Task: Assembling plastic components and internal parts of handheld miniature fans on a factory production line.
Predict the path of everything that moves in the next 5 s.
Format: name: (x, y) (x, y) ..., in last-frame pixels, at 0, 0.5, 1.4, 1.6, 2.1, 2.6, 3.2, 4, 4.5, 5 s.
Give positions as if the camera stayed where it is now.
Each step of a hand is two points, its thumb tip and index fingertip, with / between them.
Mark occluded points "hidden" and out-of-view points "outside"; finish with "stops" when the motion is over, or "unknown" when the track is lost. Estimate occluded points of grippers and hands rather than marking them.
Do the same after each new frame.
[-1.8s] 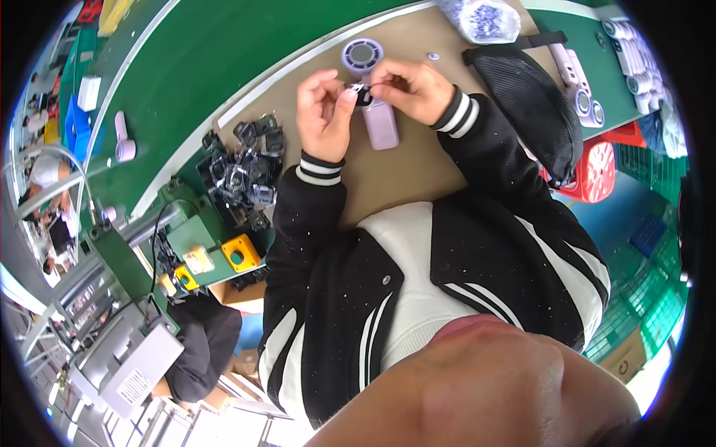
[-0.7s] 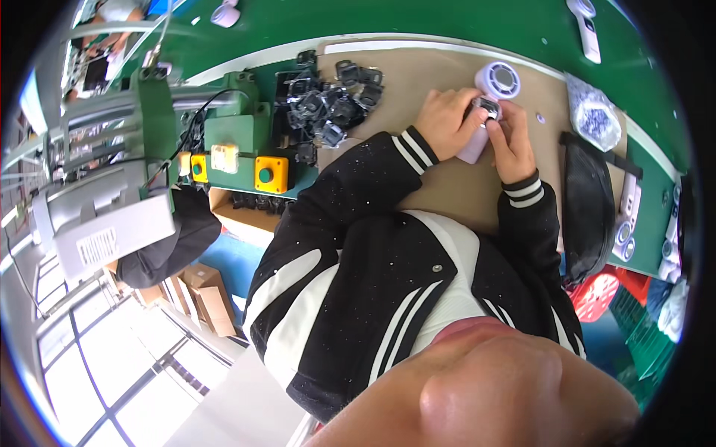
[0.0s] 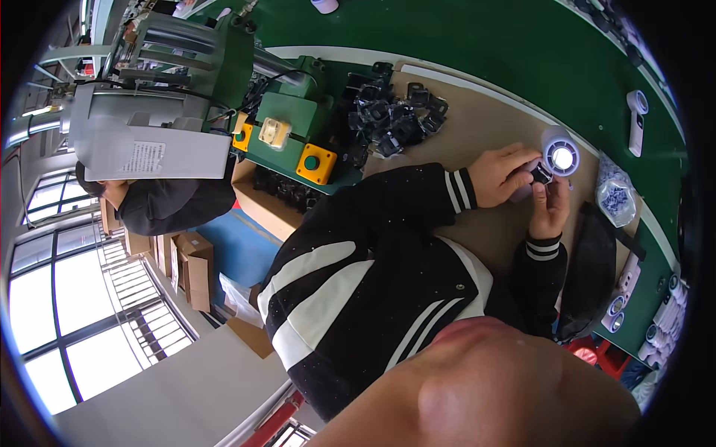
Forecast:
lilac handheld fan: (545, 170) (539, 171) (523, 165) (523, 172) (528, 192) (544, 36) stops
lilac handheld fan: (324, 4) (324, 4) (324, 4) (324, 4) (324, 4) (324, 4) (324, 4) outside (496, 162) (492, 169)
black display cover: (541, 173) (534, 174) (522, 174) (524, 178) (531, 191) (545, 32) (545, 32) (545, 32) hidden hidden
left hand: (528, 179)/(536, 153) (531, 190)/(534, 166) (527, 168)/(526, 140) (524, 172)/(523, 143) (516, 192)/(521, 142) (521, 177)/(514, 121) (515, 100)/(525, 60) (420, 2)/outside (472, 124)/(500, 135) (393, 184)/(402, 165)
right hand: (536, 183)/(545, 162) (542, 188)/(544, 169) (529, 192)/(533, 170) (526, 194)/(526, 176) (521, 219)/(513, 224) (518, 206)/(531, 169) (614, 211)/(613, 191) (624, 194)/(627, 190) (578, 186)/(576, 177) (523, 166)/(520, 155)

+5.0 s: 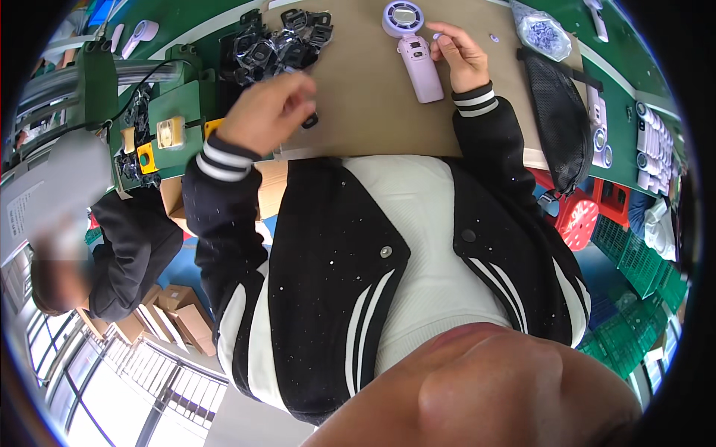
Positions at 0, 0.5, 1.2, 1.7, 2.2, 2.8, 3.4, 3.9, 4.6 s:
lilac handheld fan: (414, 51) (414, 51) (402, 57) (403, 57) (404, 58) (408, 57) (410, 45) (446, 55) (429, 30)
black display cover: (310, 120) (309, 100) (377, 49) (388, 38) (407, 46) (411, 51) hidden hidden hidden
small purple button: (436, 37) (415, 49) hidden hidden hidden hidden hidden hidden hidden
left hand: (310, 110)/(311, 87) (316, 113)/(321, 90) (374, 54)/(376, 32) (383, 49)/(378, 26) (396, 51)/(384, 34) (405, 62)/(396, 41) (389, 65)/(383, 47) (408, 47)/(410, 42) (386, 27)/(394, 15)
right hand: (440, 38)/(431, 29) (419, 53)/(420, 47) (399, 53)/(409, 50) (417, 49)/(420, 37) (412, 58)/(422, 61) (418, 59)/(415, 40) (401, 57)/(400, 43) (419, 49)/(422, 47) (396, 26)/(400, 18)

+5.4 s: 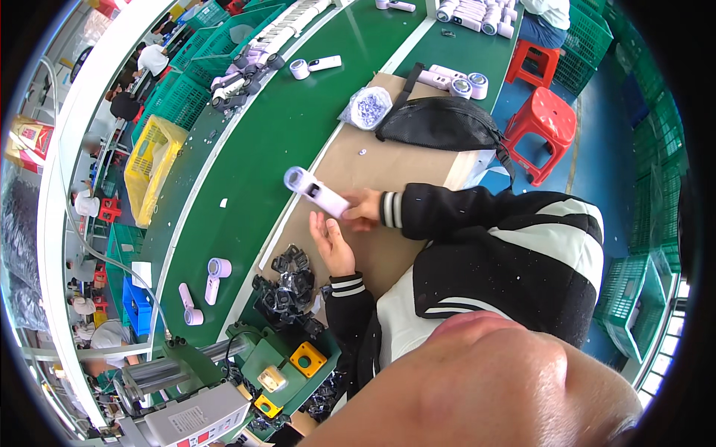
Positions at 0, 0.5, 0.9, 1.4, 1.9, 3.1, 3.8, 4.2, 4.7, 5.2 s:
lilac handheld fan: (315, 192) (260, 143) stops
lilac handheld fan: (216, 277) (216, 277) (216, 277) (222, 259) (223, 241) (347, 215) (346, 213) (345, 213) (349, 212) (343, 212)
black display cover: (313, 191) (262, 132) (262, 132) (262, 132) (262, 132) hidden hidden hidden hidden hidden
black display cover: hidden hidden hidden hidden hidden hidden (298, 234) (344, 211) (348, 209) (339, 207)
left hand: (327, 222)/(314, 212) (313, 232)/(290, 225) (192, 247)/(176, 253) (208, 261)/(211, 259) (234, 260)/(221, 249) (292, 257)/(281, 241) (298, 239)/(293, 234) (343, 220)/(338, 213) (345, 217)/(335, 216) (343, 213)/(329, 207)
right hand: (343, 219)/(333, 211) (334, 177)/(317, 169) (365, 107)/(366, 108) (366, 118)/(362, 114) (366, 108)/(366, 107) (346, 204)/(346, 201) (352, 213)/(345, 203) (345, 204)/(352, 208) (348, 205)/(357, 201) (348, 206)/(336, 199)

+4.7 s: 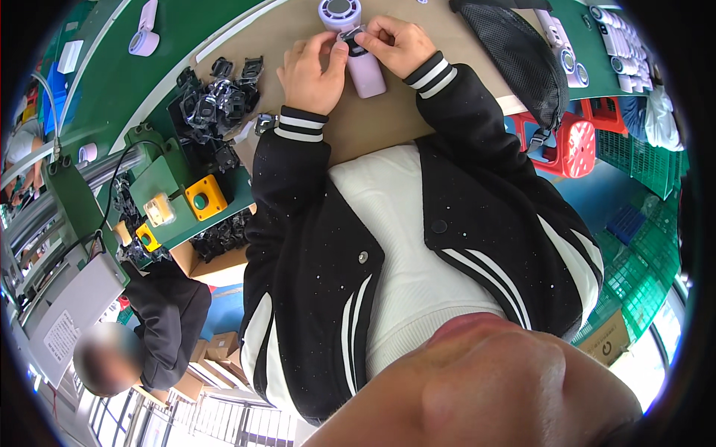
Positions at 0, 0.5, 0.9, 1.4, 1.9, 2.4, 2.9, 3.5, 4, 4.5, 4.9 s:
lilac handheld fan: (355, 46) (350, 42) (356, 22) (336, 2) (327, 17) (373, 39) hidden hidden hidden hidden hidden
lilac handheld fan: (144, 29) (144, 29) (144, 29) (144, 29) (144, 29) (144, 29) (144, 29) hidden hidden hidden (322, 63)
black display cover: (355, 41) (349, 33) (358, 23) (343, 21) (330, 19) (376, 36) hidden hidden hidden hidden hidden
left hand: (345, 48)/(332, 38) (349, 43)/(334, 26) (356, 36)/(340, 17) (343, 24)/(330, 14) (314, 12)/(317, 10) (363, 43)/(349, 29) (361, 40)/(333, 14) (328, 26)/(311, 12) outside outside (316, 11)/(315, 16)
right hand: (359, 37)/(372, 40) (361, 39)/(350, 22) (368, 31)/(364, 7) (359, 9)/outside (358, 54)/(349, 35) (384, 73)/(384, 66) (344, 19)/outside outside outside outside outside

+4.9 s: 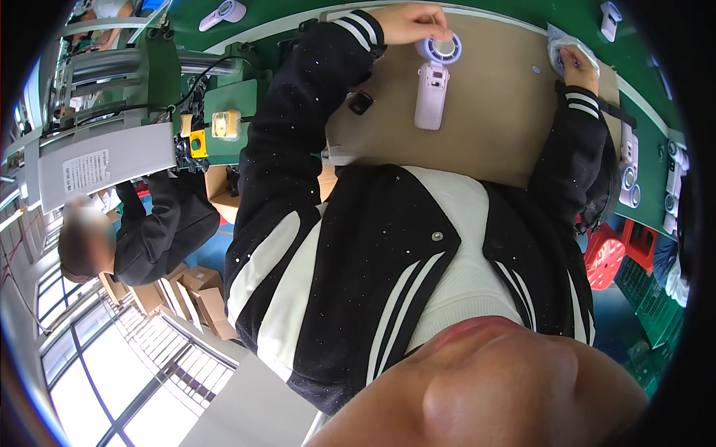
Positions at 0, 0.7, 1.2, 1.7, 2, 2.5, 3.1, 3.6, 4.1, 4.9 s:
lilac handheld fan: (434, 78) (432, 81) (432, 81) (434, 80) (434, 77) (432, 76) (437, 78) (437, 76) (451, 62) (485, 23)
black display cover: hidden hidden (385, 35) (400, 52) (410, 60) (416, 42) (476, 56) (442, 67) (458, 59) (472, 30)
left hand: (447, 32)/(443, 35) (373, 51)/(371, 43) (384, 47)/(376, 42) (399, 59)/(392, 37) (398, 53)/(395, 49) (405, 53)/(401, 46) (441, 75)/(425, 58) (422, 65)/(414, 61) (439, 67)/(434, 46) (460, 39)/(450, 27)
right hand: (561, 48)/(563, 45) (458, 70)/(448, 66) (447, 77)/(438, 68) (436, 82)/(432, 74) (437, 78)/(440, 63) (442, 65)/(446, 64) (476, 60)/(479, 67) (445, 73)/(454, 75) (454, 63)/(454, 51) (473, 31)/(470, 15)

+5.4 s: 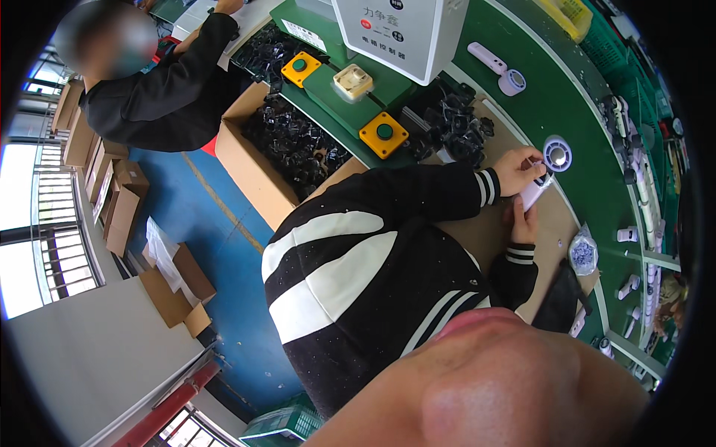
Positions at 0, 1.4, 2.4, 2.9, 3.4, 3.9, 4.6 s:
lilac handheld fan: (541, 175) (581, 148) (581, 148) (581, 148) (581, 148) (581, 148) hidden
lilac handheld fan: (498, 68) (498, 68) (543, 201) (545, 222) (545, 222) (545, 222) (550, 218)
black display cover: (541, 179) (585, 149) (585, 149) (585, 149) (585, 149) (585, 149) hidden
black display cover: hidden (509, 193) (509, 201) (509, 206) (528, 207) (537, 205) (541, 202)
small purple button: hidden hidden hidden (580, 235) (539, 234) hidden hidden
left hand: (542, 170)/(542, 164) (546, 172)/(542, 127) (521, 209)/(536, 172) (494, 196)/(514, 188) (515, 194)/(520, 194) (518, 200)/(526, 195) (528, 194)/(534, 183)
right hand: (518, 198)/(515, 195) (553, 203)/(559, 188) (575, 238)/(576, 242) (579, 237)/(582, 229) (536, 234)/(541, 231) (521, 211)/(526, 210) (535, 211)/(545, 208)

